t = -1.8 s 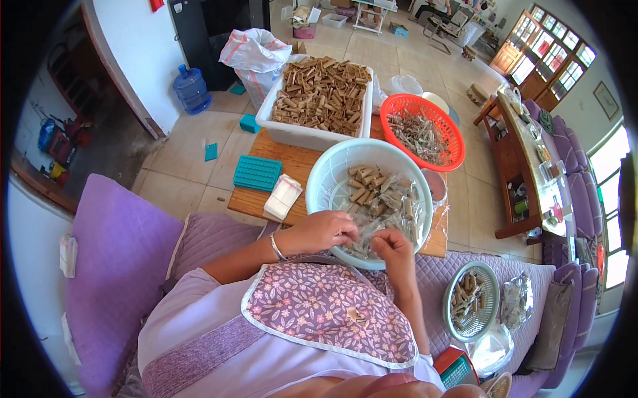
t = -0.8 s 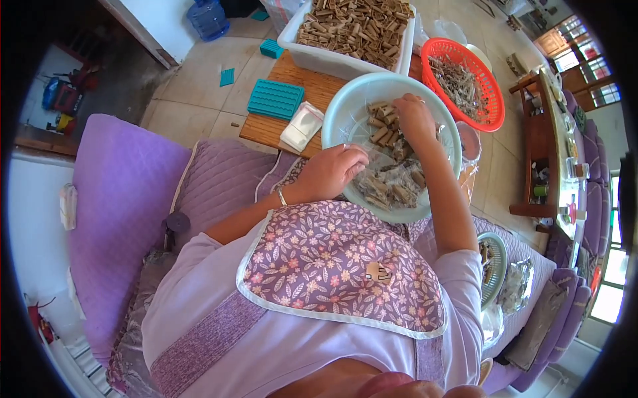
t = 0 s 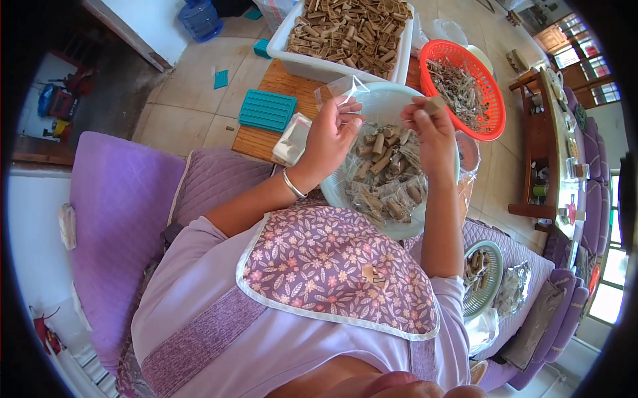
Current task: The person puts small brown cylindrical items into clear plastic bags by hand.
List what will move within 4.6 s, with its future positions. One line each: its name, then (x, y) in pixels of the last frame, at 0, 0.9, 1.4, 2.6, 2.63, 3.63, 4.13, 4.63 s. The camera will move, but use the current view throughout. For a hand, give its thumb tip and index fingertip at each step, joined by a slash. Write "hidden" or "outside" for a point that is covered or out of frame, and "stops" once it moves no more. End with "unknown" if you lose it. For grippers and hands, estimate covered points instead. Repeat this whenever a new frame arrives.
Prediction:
brown cylindrical item: (436, 103) (423, 131) (413, 132) (418, 132) (418, 133) (403, 139) (396, 135) (398, 132)
small clear plastic bag: (341, 93) (402, 122) (401, 120) (405, 135) (405, 135) (401, 141) (404, 137) (407, 137)
left hand: (361, 121)/(355, 103) (406, 135)/(395, 113) (400, 137)/(393, 122) (386, 151)/(380, 146) (386, 151)/(380, 146) (388, 150)/(399, 127) (395, 151)/(395, 125) (401, 141)/(400, 127)
right hand: (417, 113)/(413, 101) (414, 140)/(420, 127) (409, 144)/(416, 130) (426, 141)/(431, 131) (426, 142)/(430, 131) (412, 145)/(415, 137) (418, 137)/(418, 124) (411, 140)/(418, 126)

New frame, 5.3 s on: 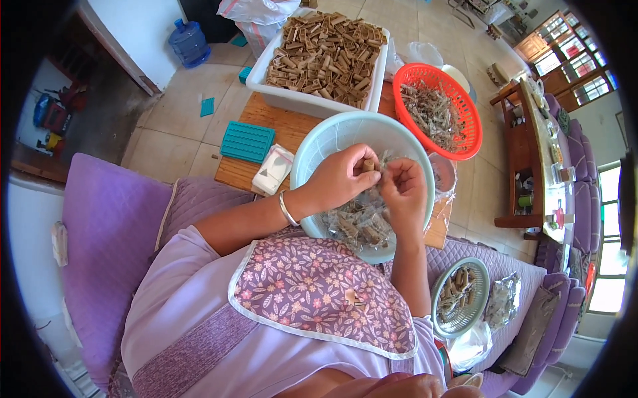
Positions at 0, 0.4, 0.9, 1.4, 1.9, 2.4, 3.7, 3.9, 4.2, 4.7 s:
brown cylindrical item: (368, 165) (373, 182) (373, 182) (375, 184) (374, 186) hidden (357, 212) (351, 229) (354, 259) (344, 279)
small clear plastic bag: (380, 166) (382, 180) (379, 180) (380, 181) (382, 181) (390, 170) (363, 209) (359, 224) (362, 253) (353, 272)
left hand: (374, 178)/(374, 167) (385, 171)/(382, 169) (385, 163)/(381, 167) (384, 163)/(383, 162) (381, 167)/(382, 148) (380, 182)/(382, 143) (359, 201)/(362, 188) (355, 219)/(359, 208) (353, 249)/(354, 243) (337, 267)/(337, 271)
right hand: (384, 175)/(391, 164) (394, 175)/(400, 161) (398, 164)/(402, 153) (399, 166)/(404, 155) (403, 167)/(407, 157) (407, 165)/(410, 158) (380, 205)/(387, 199) (378, 221)/(386, 210) (382, 252)/(389, 237) (375, 267)/(375, 264)

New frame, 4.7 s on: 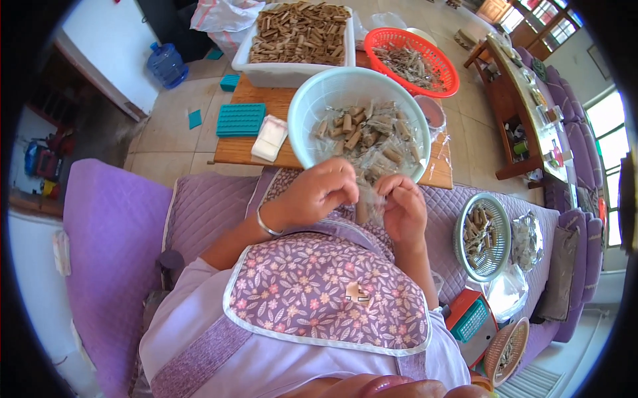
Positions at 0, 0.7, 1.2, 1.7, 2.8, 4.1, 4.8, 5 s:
stack of clear plastic bags: (270, 138) (270, 138) (270, 139) (274, 147) (318, 157) (249, 110) stops
small bunch of clear plastic bags: hidden hidden hidden hidden hidden (365, 141) (374, 127) (377, 123)
left hand: (351, 198)/(352, 199) (310, 181)/(317, 188) (267, 158)/(256, 151) (271, 159)/(261, 146) (312, 165)/(317, 144) (247, 119)/(248, 97) (406, 83)/(406, 66) (407, 78)/(408, 60)
right hand: (391, 192)/(390, 189) (473, 194)/(480, 195) (415, 288)/(459, 273) (419, 132)/(432, 111) (333, 154)/(334, 147) (383, 137)/(394, 127) (392, 127)/(407, 115) (374, 117)/(391, 103)

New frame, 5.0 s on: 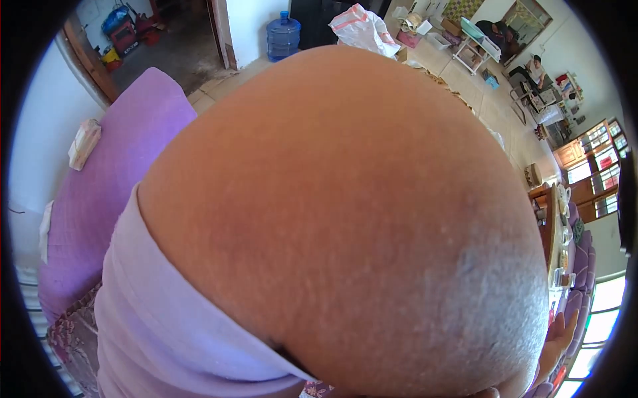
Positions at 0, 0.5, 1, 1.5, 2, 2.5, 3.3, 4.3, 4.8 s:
small bunch of clear plastic bags: (455, 252) (466, 249) (453, 231) (451, 228) (441, 243) (424, 227) (442, 222) (443, 212) (435, 211)
left hand: (500, 239)/(509, 226) (469, 239)/(469, 200) (457, 229)/(460, 214) (457, 241)/(460, 220) (453, 232)/(464, 230) (442, 218)/(446, 215) (448, 229)/(445, 229) (461, 234)/(459, 215) (457, 218)/(454, 206)
right hand: (456, 246)/(472, 241) (472, 251)/(487, 246) (457, 238)/(464, 238) (445, 243)/(457, 234) (446, 251)/(455, 249) (459, 252)/(470, 251) (462, 234)/(473, 228) (455, 244)/(463, 233) (452, 255)/(478, 240)

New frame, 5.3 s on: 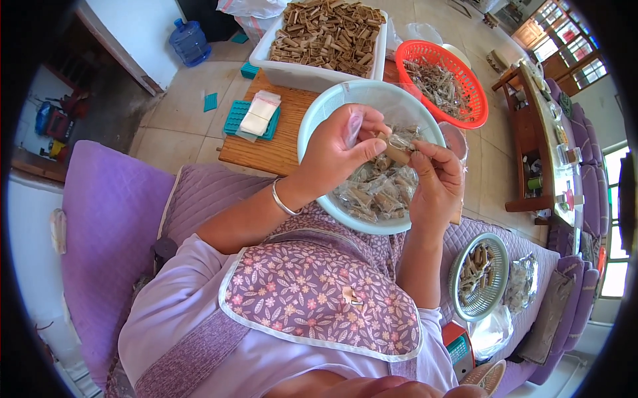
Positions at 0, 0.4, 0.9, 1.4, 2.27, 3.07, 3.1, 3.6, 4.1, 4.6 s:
small bunch of clear plastic bags: (352, 129) (351, 129) (349, 137) (383, 158) (377, 158) (361, 138) (361, 138) (370, 157) (356, 157) (350, 156)
small clear plastic bag: (399, 142) (395, 140) (389, 144) (390, 132) (402, 143) (378, 173) (378, 173) (390, 150) (386, 179) (377, 184)
brown cylindrical item: (395, 153) (393, 149) (385, 149) (395, 135) (403, 147) (374, 179) (373, 179) (373, 182) (373, 185) (374, 187)
left hand: (382, 142)/(378, 117) (385, 142)/(381, 117) (379, 136)/(375, 125) (377, 157)/(375, 150) (382, 174)/(387, 141) (383, 151)/(381, 147) (384, 152)/(382, 147) (376, 177)/(384, 138) (378, 180)/(379, 140) (372, 172)/(373, 159)
right hand: (421, 154)/(426, 145) (408, 160)/(414, 143) (392, 161)/(403, 145) (406, 149)/(412, 134) (396, 160)/(405, 145) (389, 164)/(394, 159) (390, 163)/(395, 159) (394, 161)/(396, 154) (433, 170)/(437, 173) (389, 179)/(395, 176)

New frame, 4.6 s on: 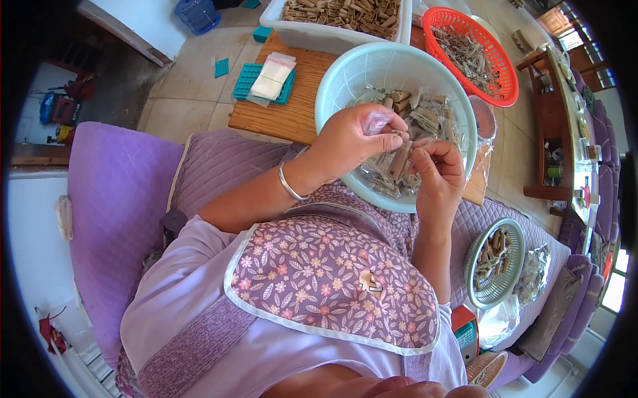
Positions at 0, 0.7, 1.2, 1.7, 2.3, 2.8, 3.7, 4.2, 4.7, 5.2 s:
small bunch of clear plastic bags: (375, 123) (367, 156) (370, 134) (365, 138) (369, 111) (369, 115) (384, 163) (312, 115) (350, 111) (363, 112)
brown cylindrical item: (400, 160) (402, 174) hidden hidden hidden hidden hidden hidden hidden hidden
small clear plastic bag: hidden hidden hidden (388, 135) (402, 126) (406, 121) (407, 167) (362, 89) (390, 94) (408, 102)
brown cylindrical item: hidden hidden hidden hidden hidden hidden hidden hidden (397, 138) (415, 160)
left hand: (399, 143)/(400, 129) (376, 152)/(389, 157) (388, 119)/(398, 107) (384, 117)/(397, 104) (388, 114)/(400, 97) (394, 131)/(394, 104) (392, 172)/(399, 164) (331, 90)/(344, 94) (373, 89)/(376, 88) (397, 117)/(391, 98)
right hand: (418, 152)/(424, 149) (429, 158)/(430, 148) (396, 155)/(404, 147) (407, 142)/(396, 141) (406, 145)/(412, 132) (412, 142)/(425, 125) (413, 172)/(434, 145) (385, 107)/(397, 97) (393, 149)/(400, 124) (416, 166)/(416, 143)

